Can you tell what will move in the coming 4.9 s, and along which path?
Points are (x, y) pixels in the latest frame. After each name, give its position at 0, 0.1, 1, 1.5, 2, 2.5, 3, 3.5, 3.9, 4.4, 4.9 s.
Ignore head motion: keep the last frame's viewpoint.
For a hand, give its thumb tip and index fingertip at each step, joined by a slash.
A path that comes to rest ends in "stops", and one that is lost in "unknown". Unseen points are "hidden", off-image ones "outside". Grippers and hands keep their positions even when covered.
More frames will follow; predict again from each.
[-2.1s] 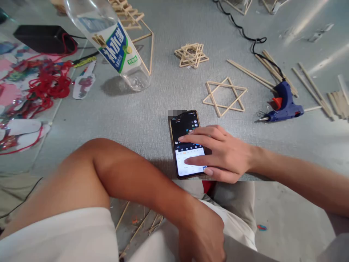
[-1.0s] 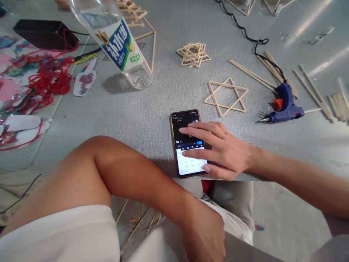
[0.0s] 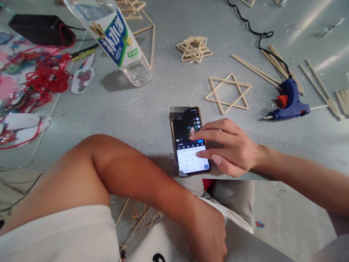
left hand: (200, 252)/(197, 258) (202, 249)/(197, 257) (205, 252)/(196, 257) (201, 251)/(201, 258) (199, 258)/(204, 257) (197, 261)/(205, 257) outside/(197, 256) (206, 261)/(206, 257) (203, 259)/(208, 254) outside/(206, 249) (204, 239)/(209, 251)
right hand: (210, 158)/(199, 156) (209, 162)/(195, 158) (200, 164)/(180, 151) (203, 163)/(183, 152) (217, 159)/(200, 154) (200, 164)/(180, 152) (217, 152)/(204, 153) (216, 155)/(205, 156) (214, 157)/(202, 156) (209, 158)/(194, 157) (209, 163)/(196, 163)

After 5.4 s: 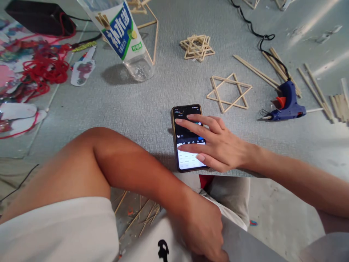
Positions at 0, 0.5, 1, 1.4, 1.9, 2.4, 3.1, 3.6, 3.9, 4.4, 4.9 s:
left hand: (204, 252)/(205, 252) (199, 232)/(212, 250) (208, 249)/(208, 252) (206, 251)/(207, 251) (206, 246)/(206, 247) (206, 226)/(210, 246) (207, 234)/(210, 243) (208, 233)/(199, 236) (210, 233)/(201, 234) (208, 238)/(209, 244) (201, 248)/(200, 240)
right hand: (194, 156)/(179, 149) (212, 149)/(198, 153) (213, 152)/(200, 154) (202, 157)/(186, 156) (207, 153)/(191, 153) (215, 159)/(199, 160) (209, 158)/(195, 159) (199, 158)/(184, 151) (212, 160)/(201, 161) (210, 157)/(195, 158) (196, 154)/(180, 148)

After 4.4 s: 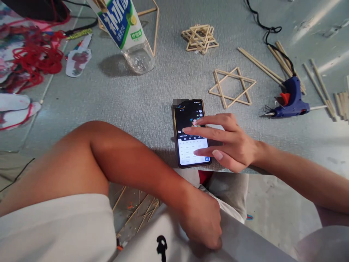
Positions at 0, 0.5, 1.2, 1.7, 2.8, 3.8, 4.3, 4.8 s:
left hand: (207, 232)/(209, 238) (200, 241)/(200, 234) (206, 231)/(220, 248) (206, 237)/(209, 238) (200, 237)/(205, 239) (203, 246)/(205, 237) unknown
right hand: (212, 153)/(197, 154) (197, 150)/(182, 144) (216, 157)/(204, 157) (202, 150)/(186, 143) (219, 140)/(203, 135) (228, 185)/(202, 168) unknown

